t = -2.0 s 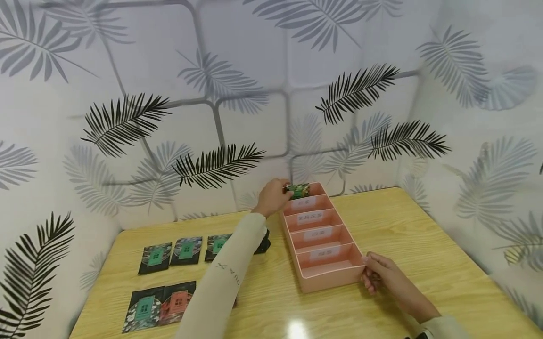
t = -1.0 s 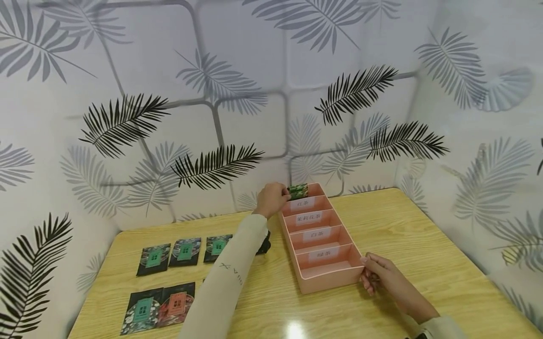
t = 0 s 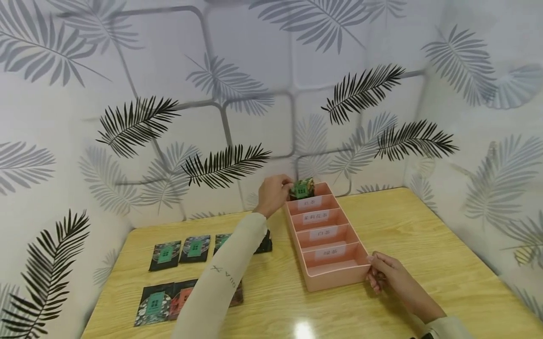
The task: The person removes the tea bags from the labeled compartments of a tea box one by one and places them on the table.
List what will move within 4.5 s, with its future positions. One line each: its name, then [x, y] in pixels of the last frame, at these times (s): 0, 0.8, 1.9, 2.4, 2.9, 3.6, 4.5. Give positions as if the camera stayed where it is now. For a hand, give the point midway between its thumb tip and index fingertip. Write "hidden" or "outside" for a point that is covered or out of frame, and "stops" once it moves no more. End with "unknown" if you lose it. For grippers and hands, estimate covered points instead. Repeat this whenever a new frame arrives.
green and black tea bag: [302, 189] [295, 188] [286, 202] [281, 211] [277, 221] [270, 243] [265, 267]
left hand: [293, 182] [284, 180] [274, 191] [269, 198] [265, 209] [259, 226] [256, 247]

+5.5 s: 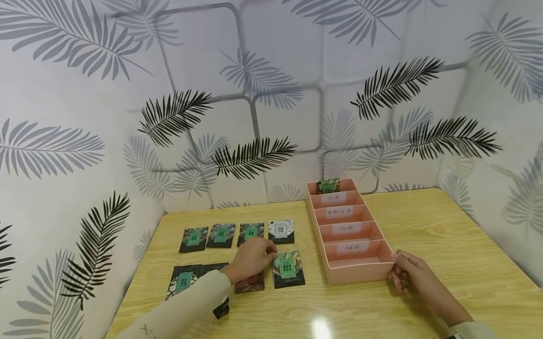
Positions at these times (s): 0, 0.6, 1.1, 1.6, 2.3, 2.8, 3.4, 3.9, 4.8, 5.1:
left hand: [279, 248] [279, 249] [283, 235] [290, 224] [301, 207] [309, 194] [315, 187] [319, 183] stops

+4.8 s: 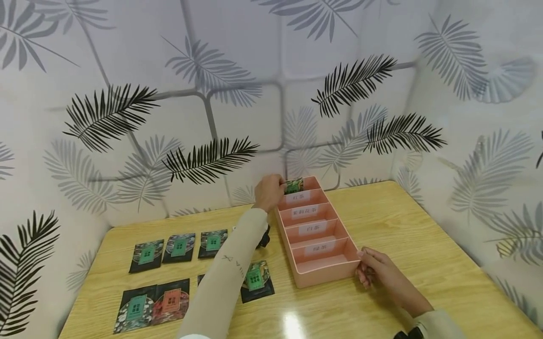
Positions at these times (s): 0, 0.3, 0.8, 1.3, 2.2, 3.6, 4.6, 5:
green and black tea bag: [294, 186] [293, 186] [292, 183] [292, 182] [287, 193] [248, 248] [209, 287] [195, 306]
left hand: [286, 184] [286, 182] [285, 180] [284, 177] [275, 182] [238, 229] [205, 258] [194, 271]

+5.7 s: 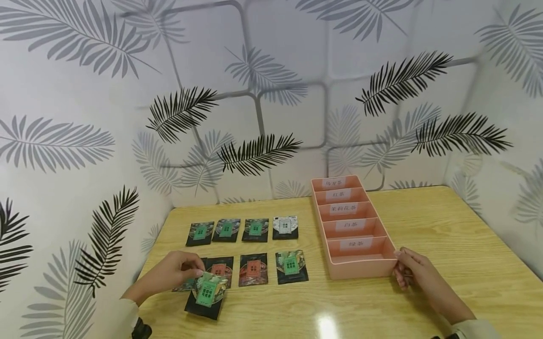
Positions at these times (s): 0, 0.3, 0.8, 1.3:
green and black tea bag: [207, 295] [196, 309] [190, 313] [187, 314]
left hand: [211, 264] [203, 274] [193, 283] [190, 284]

